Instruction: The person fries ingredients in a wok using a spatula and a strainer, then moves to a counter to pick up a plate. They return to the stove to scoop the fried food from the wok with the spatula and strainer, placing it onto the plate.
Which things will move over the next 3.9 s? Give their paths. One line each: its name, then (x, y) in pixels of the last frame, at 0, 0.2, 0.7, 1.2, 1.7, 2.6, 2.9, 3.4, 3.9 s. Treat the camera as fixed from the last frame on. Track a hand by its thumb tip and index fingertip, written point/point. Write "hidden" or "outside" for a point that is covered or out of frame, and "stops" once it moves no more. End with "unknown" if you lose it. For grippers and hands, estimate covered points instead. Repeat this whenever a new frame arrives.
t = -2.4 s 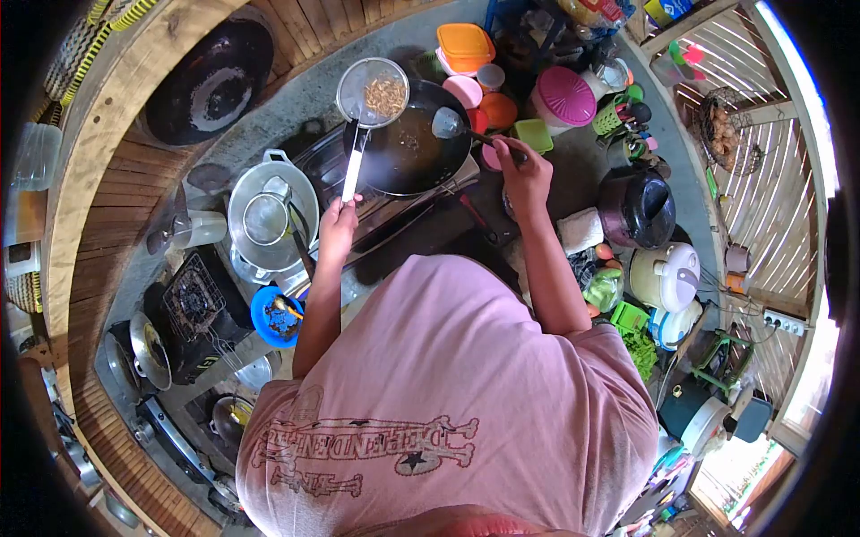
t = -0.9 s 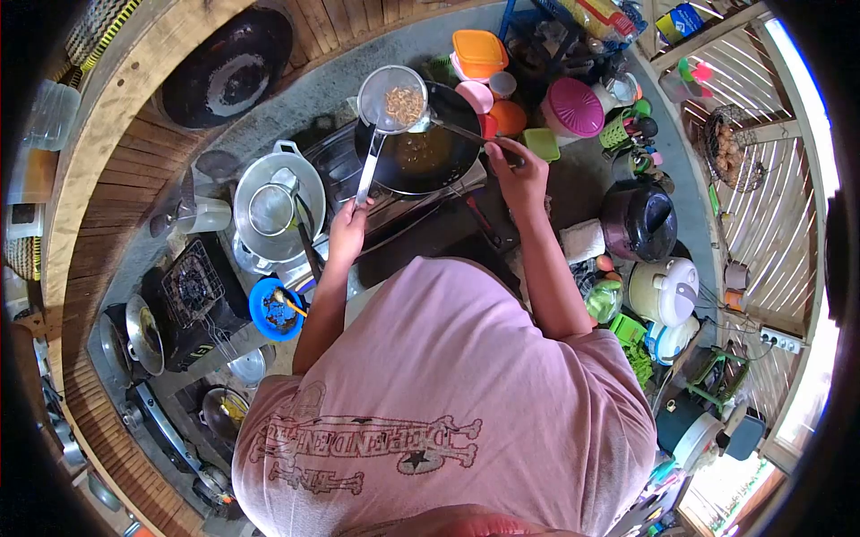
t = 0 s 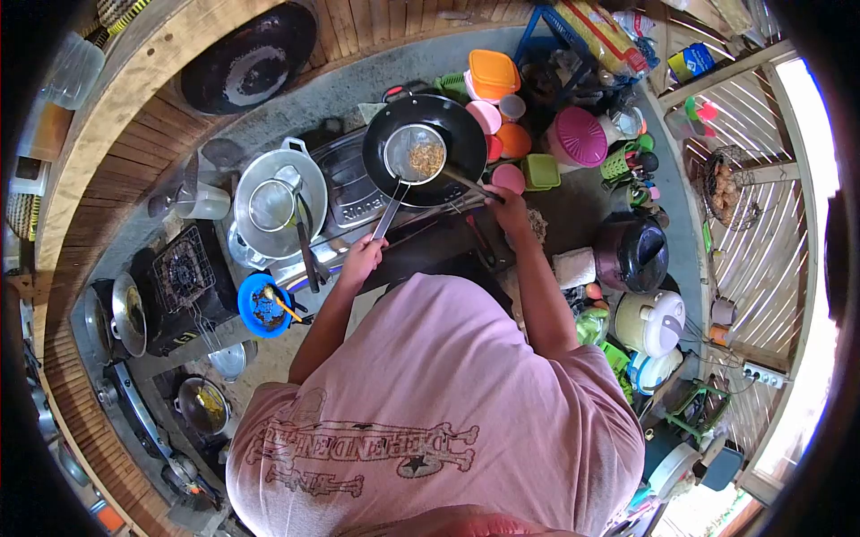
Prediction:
metal spatula with dark handle: (461, 180) (459, 177) (457, 170) stops
golden fried food bits: (426, 160) (418, 155) (416, 152) (417, 148) (418, 139) stops
left hand: (380, 235)/(385, 242) (378, 234)/(384, 240) (377, 229)/(384, 230) (371, 224)/(379, 224) (373, 224)/(381, 226) (370, 223)/(380, 227) (356, 234)/(368, 240) (384, 269)/(387, 276) (445, 289)/(441, 290)
right hand: (488, 197)/(487, 183) (488, 194)/(487, 181) (487, 194)/(488, 179) (487, 193)/(489, 181) (487, 192)/(488, 180) (490, 193)/(495, 179) (511, 201)/(517, 187) (535, 249)/(542, 236) (519, 308)/(522, 298)

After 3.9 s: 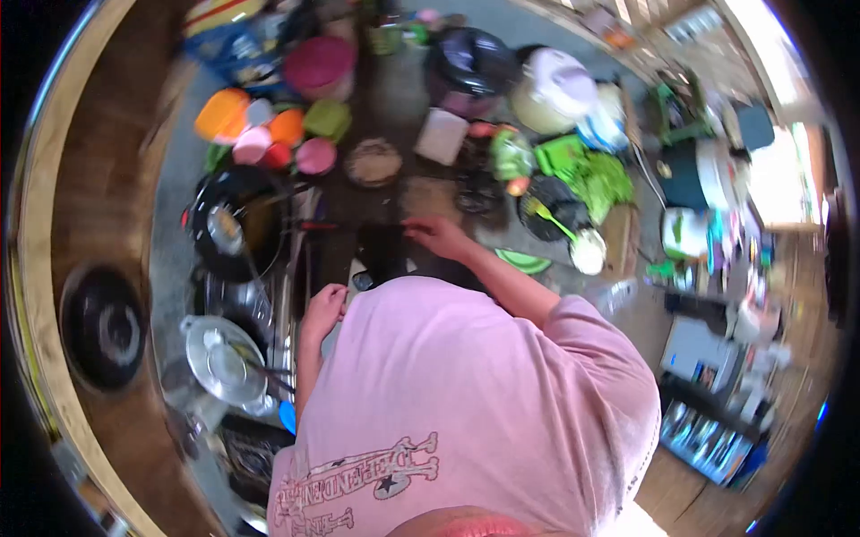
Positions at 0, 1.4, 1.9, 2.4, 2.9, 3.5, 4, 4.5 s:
left hand: (346, 289)/(349, 291) (510, 361)/(509, 354) (562, 383)/(559, 375) (624, 403)/(625, 396) (649, 378)/(648, 372) (698, 333)/(697, 330) (715, 303)/(715, 298) (718, 275)/(717, 267)
right hand: (412, 230)/(406, 220) (550, 393)/(549, 386) (575, 416)/(576, 409) (624, 424)/(625, 417) (655, 403)/(656, 397) (689, 361)/(689, 356) (716, 325)/(716, 320) (729, 279)/(729, 274)

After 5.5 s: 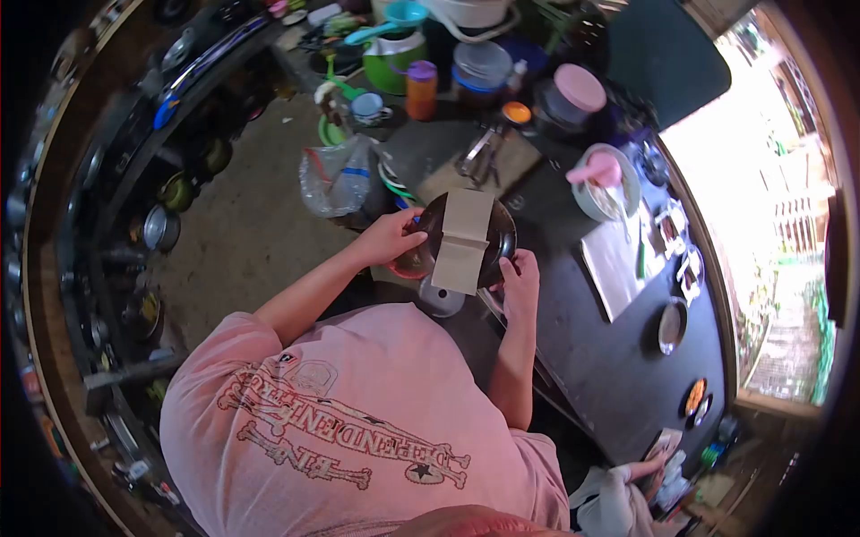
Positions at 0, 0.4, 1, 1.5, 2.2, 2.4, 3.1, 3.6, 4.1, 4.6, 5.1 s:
brown glass plate lined with paper: (464, 240) (312, 202) (204, 180) (194, 132) (217, 58) (230, 40) (278, 39) (296, 46) (285, 30) stops
left hand: (424, 234)/(426, 211) (278, 209)/(280, 189) (186, 194)/(190, 181) (178, 145)/(179, 139) (202, 69)/(206, 64) (217, 50)/(221, 45) (263, 38)/(266, 37) (280, 40)/(283, 41) (233, 40)/(236, 44) (206, 26)/(213, 30) (210, 25)/(211, 27)
right hand: (503, 256)/(508, 252) (356, 207)/(361, 200) (233, 168)/(237, 164) (218, 120)/(222, 119) (235, 51)/(238, 50) (245, 36)/(248, 34) (293, 43)/(298, 41) (311, 54)/(318, 53) (297, 22)/(303, 21) (250, 0)/outside (239, 3)/(244, 1)

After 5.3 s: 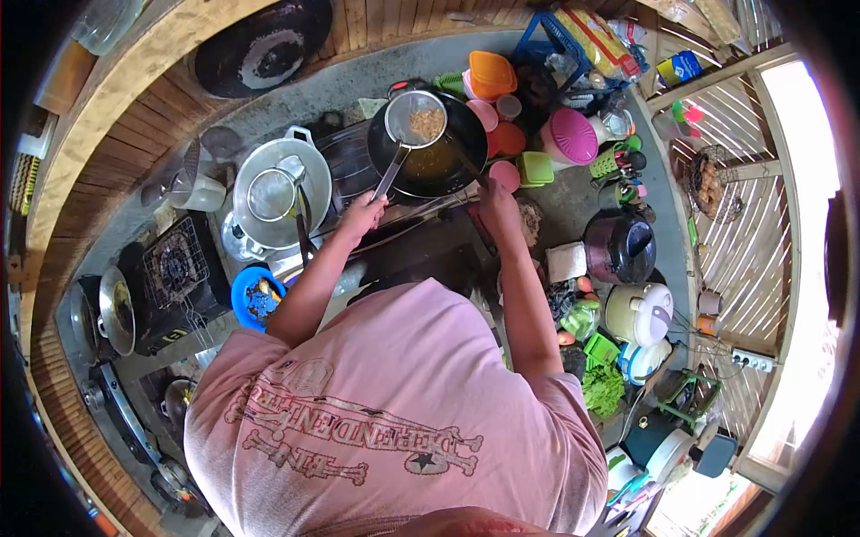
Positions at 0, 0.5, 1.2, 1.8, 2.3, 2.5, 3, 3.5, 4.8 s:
metal mesh strainer with long handle: (415, 121) (422, 105) (428, 101) (448, 116) (451, 113) (479, 129) (542, 241) (511, 267) (512, 283)
metal spatula with dark handle: (466, 161) (483, 172) (483, 179) (490, 209) (509, 221) (542, 247) (543, 337) (551, 336) (537, 326)
golden fried food bits: (426, 124) (434, 110) (440, 108) (461, 122) (470, 119) (500, 138) (552, 252) (519, 276) (516, 294)
left hand: (384, 193)/(387, 201) (380, 186)/(378, 195) (379, 185)/(376, 192) (394, 197)/(395, 204) (411, 209)/(410, 217) (436, 231)/(433, 237) (487, 306)/(482, 308) (470, 318)/(461, 318) (466, 324)/(456, 322)
right hand: (482, 187)/(488, 184) (498, 211)/(504, 206) (497, 219)/(505, 209) (505, 246)/(497, 245) (525, 257)/(514, 255) (553, 286)/(542, 283) (551, 355)/(544, 354) (553, 365)/(552, 360) (542, 360)/(545, 352)

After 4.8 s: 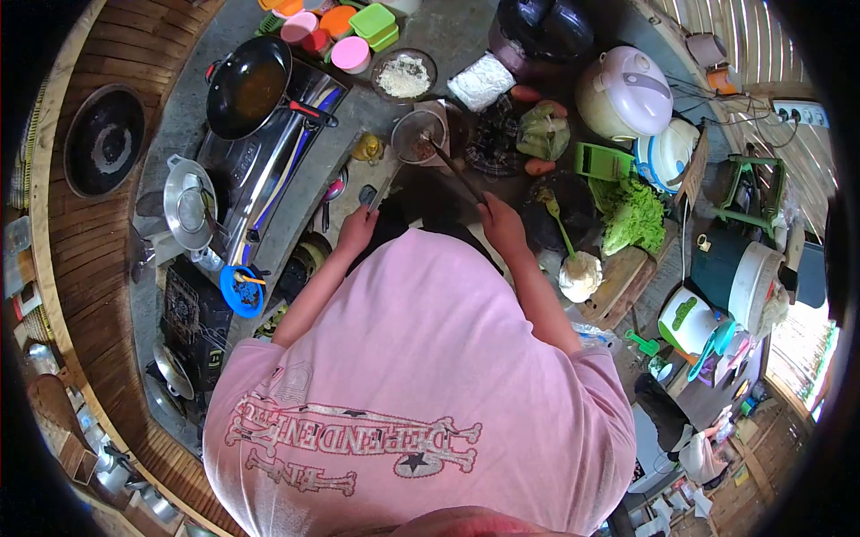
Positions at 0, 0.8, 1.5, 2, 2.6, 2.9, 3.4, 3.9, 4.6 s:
metal spatula with dark handle: (453, 166) (460, 165) (461, 164) (466, 169) (464, 173) (458, 173) (464, 169) (472, 171) (462, 166)

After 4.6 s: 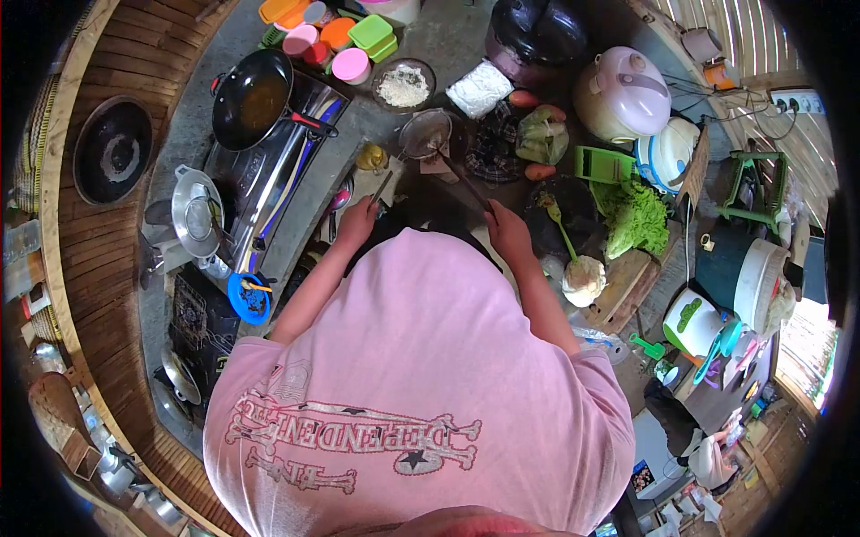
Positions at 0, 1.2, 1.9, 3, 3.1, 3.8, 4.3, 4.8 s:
metal mesh strainer with long handle: (425, 136) (421, 135) (417, 136) (355, 89) (329, 81) (206, 113) (224, 111) (230, 106)
metal spatula with dark handle: (460, 173) (469, 172) (470, 173) (453, 121) (427, 104) (261, 100) (287, 89) (281, 89)
left hand: (376, 201)/(370, 204) (374, 202)/(366, 206) (373, 205)/(366, 209) (331, 189)/(337, 195) (312, 184)/(319, 190) (229, 175)/(235, 178) (239, 171)/(243, 178) (241, 168)/(245, 174)
right hand: (489, 212)/(493, 199) (495, 210)/(500, 199) (498, 213)/(502, 201) (486, 170)/(481, 159) (464, 158)/(460, 145) (276, 105)/(284, 97) (303, 95)/(311, 81) (354, 93)/(358, 82)

